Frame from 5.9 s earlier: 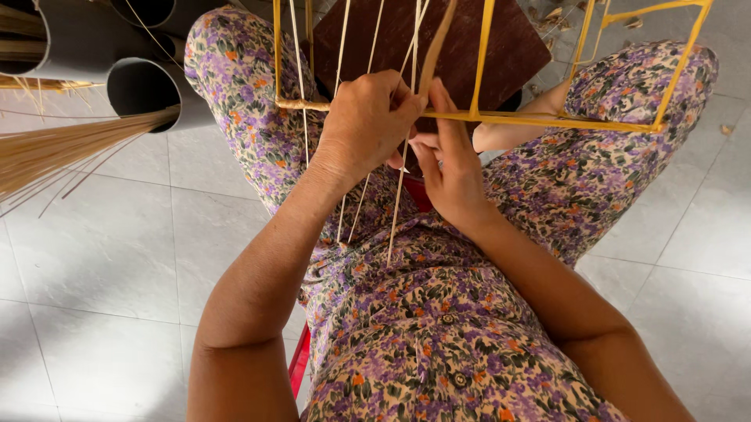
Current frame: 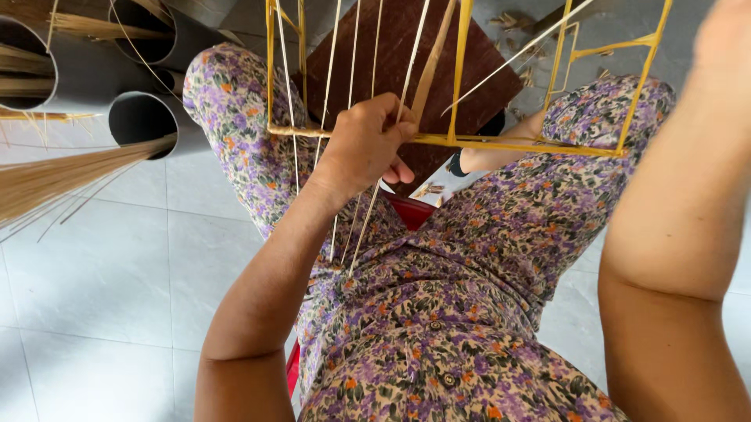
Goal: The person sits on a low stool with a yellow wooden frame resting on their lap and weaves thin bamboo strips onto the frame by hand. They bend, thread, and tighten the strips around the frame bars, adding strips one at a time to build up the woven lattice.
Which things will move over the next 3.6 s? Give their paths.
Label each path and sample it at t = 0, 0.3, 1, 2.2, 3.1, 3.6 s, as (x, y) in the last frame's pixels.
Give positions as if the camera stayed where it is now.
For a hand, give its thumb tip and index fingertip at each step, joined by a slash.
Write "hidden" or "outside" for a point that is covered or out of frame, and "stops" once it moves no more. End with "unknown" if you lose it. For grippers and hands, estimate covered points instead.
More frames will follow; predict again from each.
yellow box-shaped frame: (462, 73) (460, 81) (462, 91) (457, 86) (461, 83) (459, 80)
short flat tan fibre strip: (433, 61) (424, 67) (428, 79) (411, 138) (439, 73) (439, 150)
thin bamboo strip: (399, 117) (396, 129) (395, 138) (392, 133) (398, 128) (403, 119)
thin bamboo strip: hidden (441, 94) (416, 148) (413, 136) stops

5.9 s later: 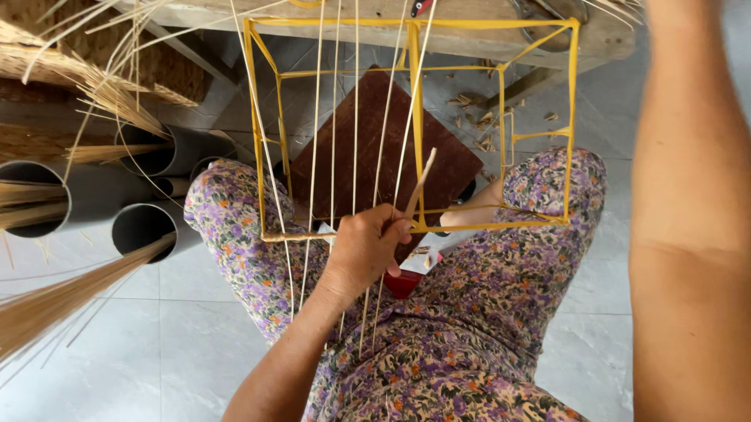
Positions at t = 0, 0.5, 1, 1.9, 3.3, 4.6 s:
yellow box-shaped frame: (417, 127) (424, 162) (420, 163) (423, 178) (415, 163) (414, 165)
short flat tan fibre strip: (419, 185) (423, 162) (411, 158) (409, 172) (385, 162) (419, 212)
thin bamboo strip: (407, 135) (397, 188) (392, 188) (373, 236) (365, 229) (381, 194)
thin bamboo strip: (357, 141) (356, 182) (350, 181) (349, 211) (342, 201) (344, 186)
thin bamboo strip: (381, 147) (374, 181) (363, 180) (370, 218) (362, 200) (362, 185)
thin bamboo strip: hidden hidden hidden (406, 232) (398, 210) (400, 213)
left hand: (407, 223)/(407, 229) (407, 207)/(406, 207) (403, 199)/(402, 200) (401, 190)/(394, 188) (390, 188)/(394, 193) (401, 191)/(398, 196)

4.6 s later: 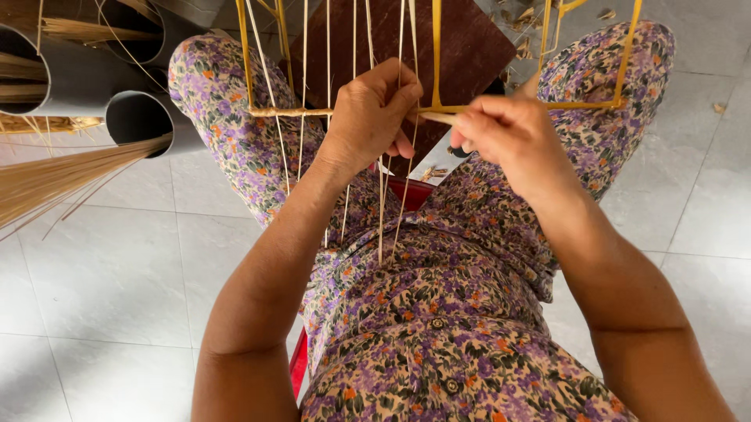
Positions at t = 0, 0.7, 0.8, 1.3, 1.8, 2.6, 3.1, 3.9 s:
short flat tan fibre strip: (439, 117) (427, 143) (427, 144) (456, 115) (474, 49) (427, 133) (448, 110) (444, 118)
thin bamboo strip: (397, 94) (383, 109) (381, 106) (381, 103) (384, 97) (379, 92) (379, 89) (369, 88)
thin bamboo strip: (374, 82) (427, 80) (424, 77) (412, 74) hidden hidden hidden (395, 66)
thin bamboo strip: (417, 117) (424, 120) (421, 124) (423, 115) (411, 98) (441, 85) (425, 85) (416, 85)
left hand: (420, 90)/(415, 97) (432, 98)/(424, 130) (430, 98)/(425, 129) (408, 93)/(407, 70) (433, 127)/(426, 106) (429, 103)/(424, 126) (435, 102)/(427, 87) (430, 128)/(435, 110)
right hand: (465, 118)/(460, 139) (460, 137)/(452, 130) (441, 151)/(437, 142) (485, 116)/(472, 134) (460, 83)/(447, 98) (437, 146)/(427, 147) (480, 107)/(463, 121) (441, 116)/(439, 101)

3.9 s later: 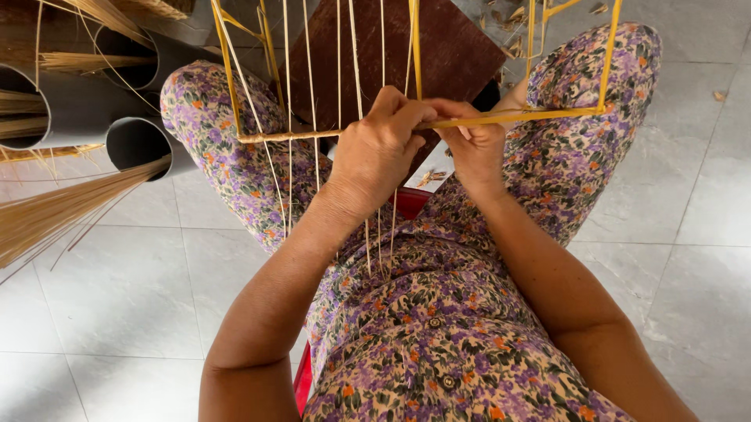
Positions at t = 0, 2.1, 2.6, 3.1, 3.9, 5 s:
yellow box-shaped frame: (418, 64) (422, 51) (424, 57) (430, 53) (423, 55) (423, 60)
short flat tan fibre strip: (437, 123) (444, 168) (450, 167) (449, 160) (439, 149) (449, 112)
long flat tan fibre strip: hidden hidden hidden hidden (534, 129) (593, 120)
thin bamboo strip: (359, 100) (378, 34) (377, 38) (374, 95) (365, 97) (364, 97)
thin bamboo strip: (339, 100) (361, 42) (362, 46) (355, 90) (344, 98) (344, 98)
thin bamboo strip: (384, 76) (408, 33) (409, 36) (411, 76) (404, 78) (403, 85)
thin bamboo strip: (406, 94) (424, 7) (423, 19) (403, 82) (393, 85) (392, 91)
left hand: (422, 135)/(425, 118) (441, 163)/(441, 164) (441, 166)/(442, 167) (448, 150)/(448, 143) (423, 128)/(441, 107) (442, 122)/(440, 124)

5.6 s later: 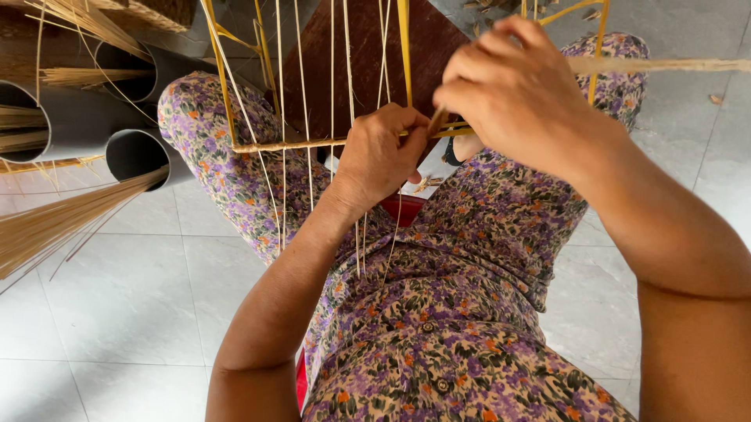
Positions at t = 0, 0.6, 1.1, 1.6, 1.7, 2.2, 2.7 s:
long flat tan fibre strip: (598, 66) (450, 62) (413, 52) (413, 57) (428, 65) (452, 186) (433, 56)
left hand: (427, 128)/(428, 130) (432, 123)/(421, 145) (433, 123)/(418, 125) (421, 123)/(416, 102) (416, 123)/(408, 100) (421, 145)/(428, 128) (434, 122)/(428, 130)
right hand: (465, 124)/(459, 106) (454, 156)/(445, 135) (426, 122)/(419, 111) (424, 145)/(425, 137) (424, 146)/(428, 139) (440, 163)/(433, 177) (469, 87)/(465, 87)

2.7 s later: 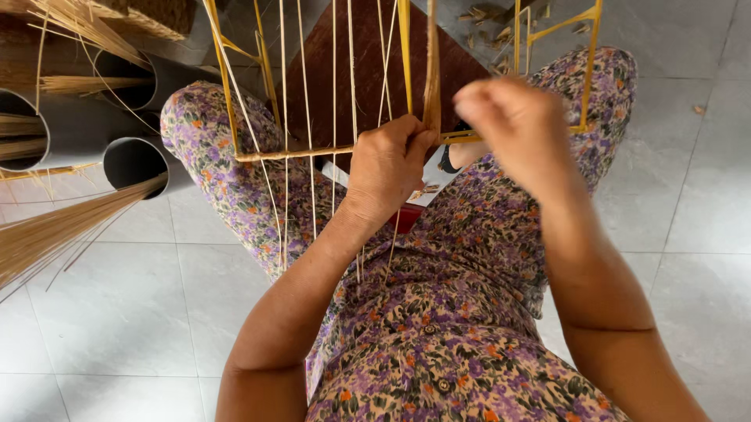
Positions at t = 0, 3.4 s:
long flat tan fibre strip: (432, 68) (431, 13)
thin bamboo strip: (354, 111) (363, 46)
thin bamboo strip: (334, 111) (348, 61)
thin bamboo strip: (390, 105) (376, 61)
left hand: (432, 131)/(426, 140) (436, 174)/(429, 174)
right hand: (467, 98)/(463, 97) outside

